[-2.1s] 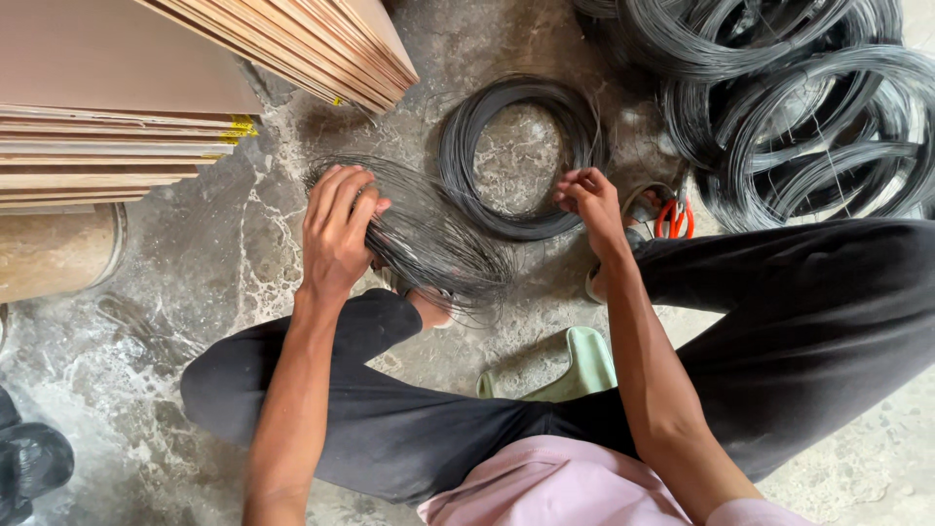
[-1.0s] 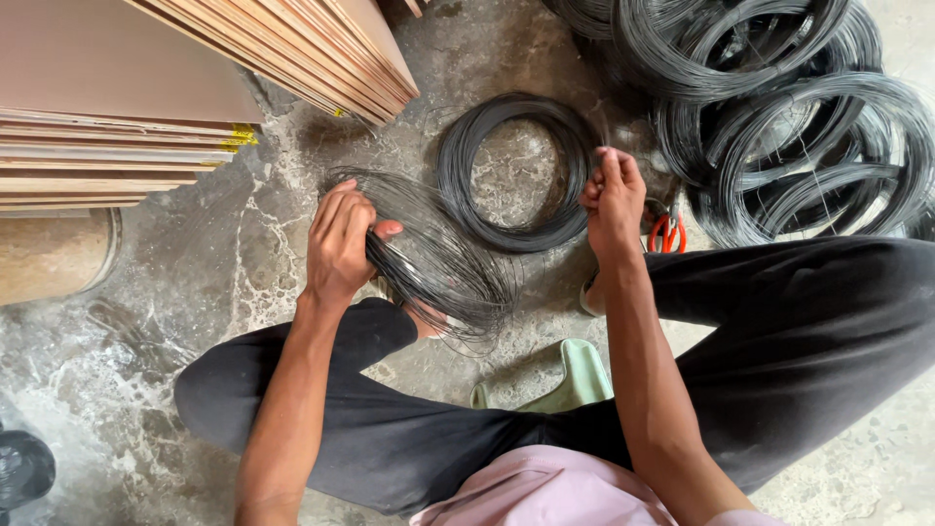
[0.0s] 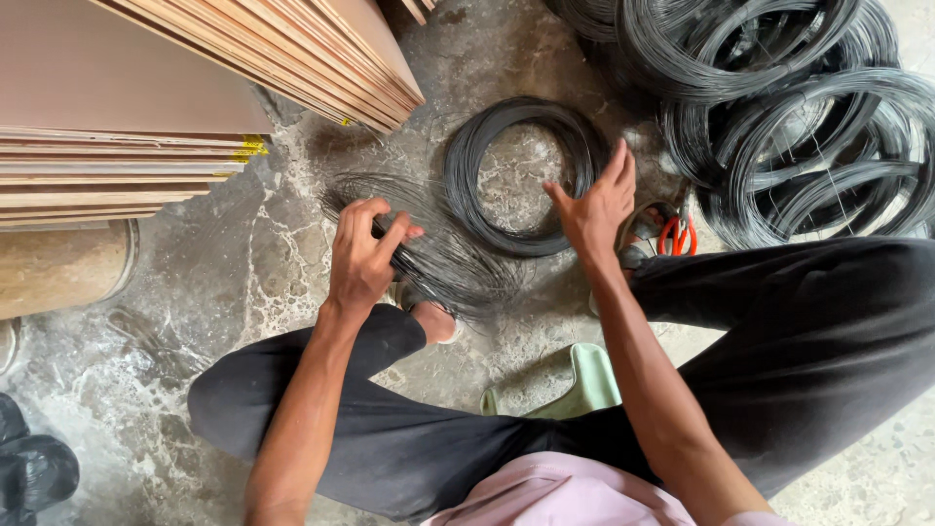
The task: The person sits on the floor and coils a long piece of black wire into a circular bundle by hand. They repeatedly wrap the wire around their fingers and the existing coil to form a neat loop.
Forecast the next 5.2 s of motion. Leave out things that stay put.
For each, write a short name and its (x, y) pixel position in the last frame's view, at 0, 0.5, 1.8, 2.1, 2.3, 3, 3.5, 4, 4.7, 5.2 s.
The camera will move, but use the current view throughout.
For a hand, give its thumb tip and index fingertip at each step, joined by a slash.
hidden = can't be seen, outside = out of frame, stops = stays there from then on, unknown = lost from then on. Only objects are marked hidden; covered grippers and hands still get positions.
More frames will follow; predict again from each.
loose bundle of black wire loops: (425, 245) (440, 253) (402, 249) (436, 248) (453, 246) (439, 254) (443, 251) (442, 252) (448, 261) (452, 228)
left hand: (421, 228)/(404, 216) (439, 229)/(424, 200) (378, 241)/(361, 223) (451, 238)/(440, 212) (471, 232)/(471, 201) (446, 245)/(422, 236) (448, 223)/(449, 195) (451, 239)/(417, 239) (449, 233)/(450, 192) (459, 231)/(423, 217)
right hand: (546, 186)/(625, 141) (470, 245)/(456, 232) (582, 215)/(592, 211) (591, 190)/(600, 180) (518, 227)/(513, 209) (561, 199)/(578, 189) (480, 258)/(467, 237) (574, 227)/(589, 235) (495, 216)/(491, 217) (583, 215)/(594, 229)

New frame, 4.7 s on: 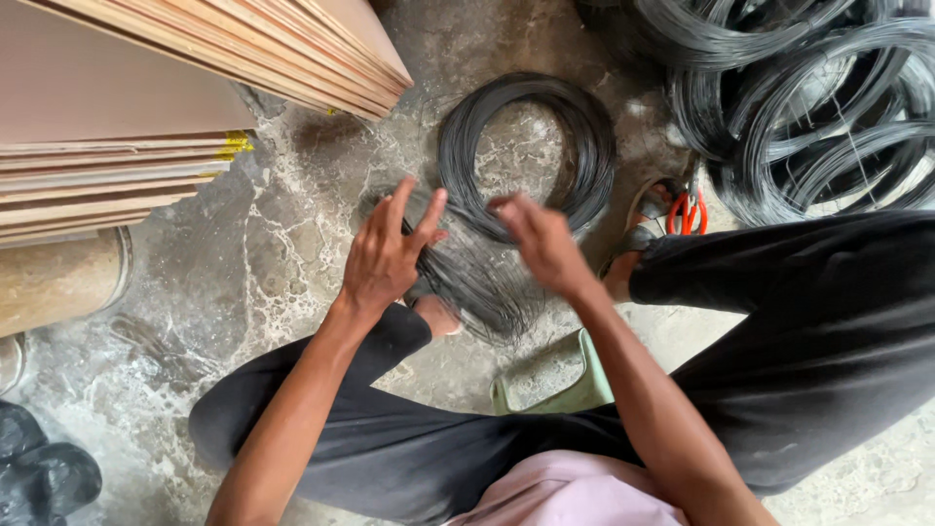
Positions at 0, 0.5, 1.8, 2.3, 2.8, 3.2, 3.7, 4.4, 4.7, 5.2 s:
loose bundle of black wire loops: (446, 266) (448, 232) (419, 269) (428, 256) (442, 248) (432, 268) (433, 260) (460, 246) (459, 242) (468, 232)
left hand: (444, 235)/(442, 192) (455, 235)/(416, 221) (387, 250)/(361, 240) (434, 238)/(423, 202) (440, 236)/(406, 229) (421, 250)/(393, 236) (435, 243)/(411, 237) (460, 232)/(449, 219) (462, 224)/(458, 210) (453, 209)/(465, 182)
right hand: (493, 213)/(489, 215) (585, 200)/(598, 213) (579, 165)/(581, 167) (498, 231)/(487, 222) (564, 195)/(596, 198) (553, 180)/(562, 179) (552, 186)/(554, 161) (568, 175)/(571, 149) (542, 193)/(533, 177) (503, 243)/(492, 229)

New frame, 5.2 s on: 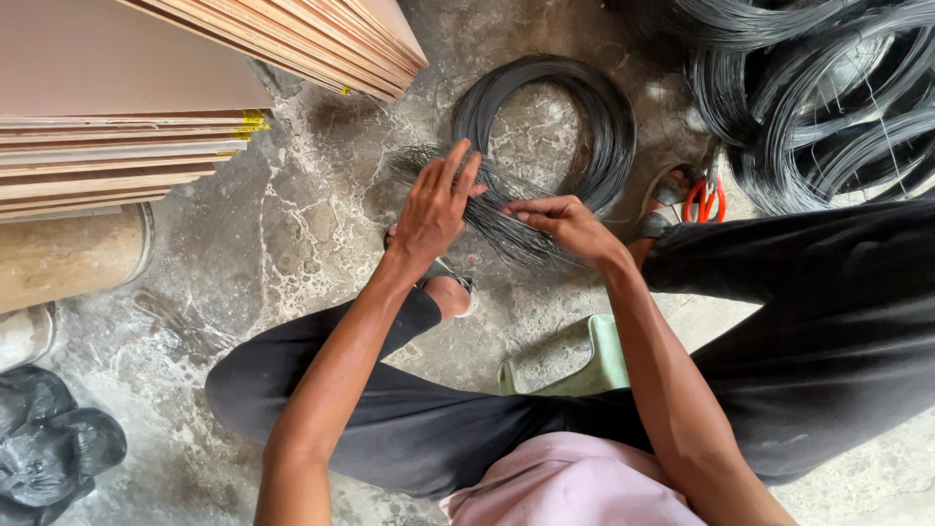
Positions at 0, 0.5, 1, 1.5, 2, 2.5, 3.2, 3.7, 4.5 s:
loose bundle of black wire loops: (479, 207) (476, 203) (443, 216) (432, 228) (440, 242) (451, 231) (436, 234) (453, 235) (467, 241)
left hand: (465, 184)/(478, 157) (465, 182)/(465, 177) (433, 195)/(436, 187) (419, 220)/(425, 217) (442, 232)/(448, 233) (450, 219)/(453, 214) (433, 225)/(442, 220) (454, 223)/(446, 214) (461, 226)/(450, 228)
right hand: (514, 219)/(503, 205) (518, 240)/(511, 218) (543, 234)/(532, 193) (580, 174)/(595, 156) (578, 156)/(564, 148) (490, 239)/(489, 223) (563, 175)/(550, 167) (499, 211)/(521, 180) (468, 252)/(458, 229)

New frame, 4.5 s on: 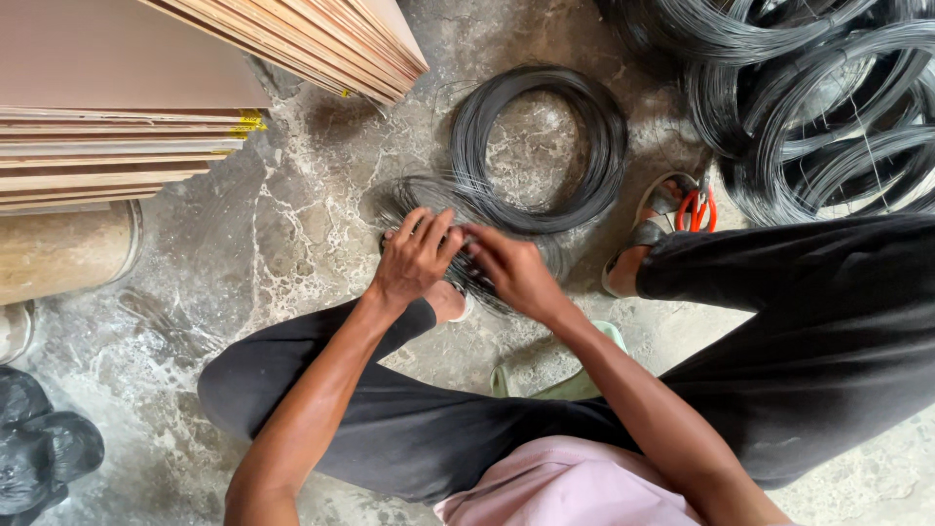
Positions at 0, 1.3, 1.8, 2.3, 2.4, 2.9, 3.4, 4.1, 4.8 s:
loose bundle of black wire loops: (467, 245) (454, 244) (440, 236) (454, 241) (456, 244) (457, 235) (462, 233) (482, 242) (471, 242)
left hand: (462, 230)/(451, 232) (438, 231)/(455, 211) (449, 217)/(443, 206) (457, 223)/(436, 217) (454, 224)/(437, 215) (438, 216)/(494, 194) (473, 221)/(461, 211) (461, 219)/(456, 221) (473, 230)/(464, 217)
right hand: (468, 256)/(459, 233) (568, 152)/(554, 145) (460, 258)/(454, 248) (571, 175)/(602, 162) (571, 173)/(591, 153) (489, 249)/(480, 248) (511, 217)/(499, 210) (572, 180)/(648, 155) (506, 217)/(505, 223)

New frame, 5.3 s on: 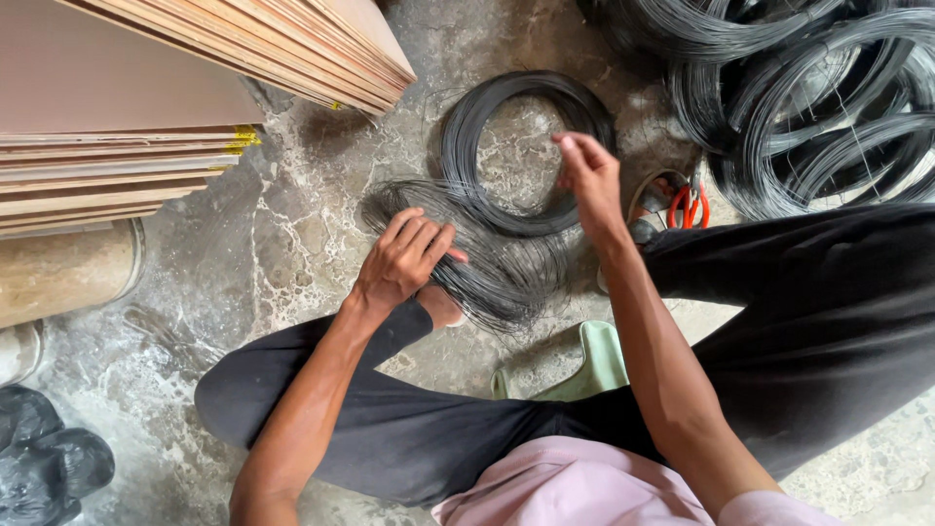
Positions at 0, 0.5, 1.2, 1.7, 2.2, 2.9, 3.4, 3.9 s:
loose bundle of black wire loops: (463, 254) (456, 251) (443, 246) (444, 232) (454, 246) (450, 244) (455, 247) (448, 239)
left hand: (453, 236)/(450, 227) (420, 238)/(444, 227) (441, 228)/(417, 207) (443, 221)/(411, 226) (456, 237)/(441, 212) (454, 240)/(435, 227) (453, 234)/(445, 215) (447, 228)/(432, 218)
right hand: (565, 139)/(557, 132) (639, 129)/(631, 116) (484, 272)/(482, 276) (562, 167)/(616, 109) (523, 163)/(521, 161) (540, 189)/(589, 144) (495, 216)/(478, 213) (543, 174)/(596, 113)

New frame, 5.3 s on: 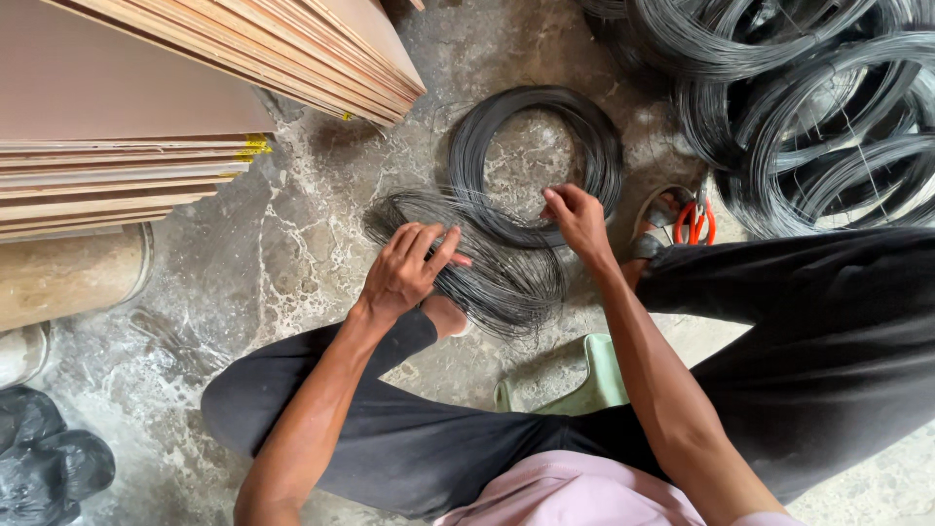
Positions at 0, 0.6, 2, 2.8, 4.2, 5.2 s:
loose bundle of black wire loops: (466, 262) (451, 250) (462, 253) (463, 249) (434, 237) (447, 243)
left hand: (434, 242)/(459, 227) (456, 240)/(442, 233) (457, 242)/(438, 234) (440, 229)/(419, 206) (441, 227)/(423, 217) (445, 229)/(441, 200)
right hand: (542, 191)/(540, 192) (505, 243)/(501, 241) (550, 205)/(610, 150) (484, 255)/(481, 255) (541, 180)/(554, 162) (487, 263)/(462, 254)

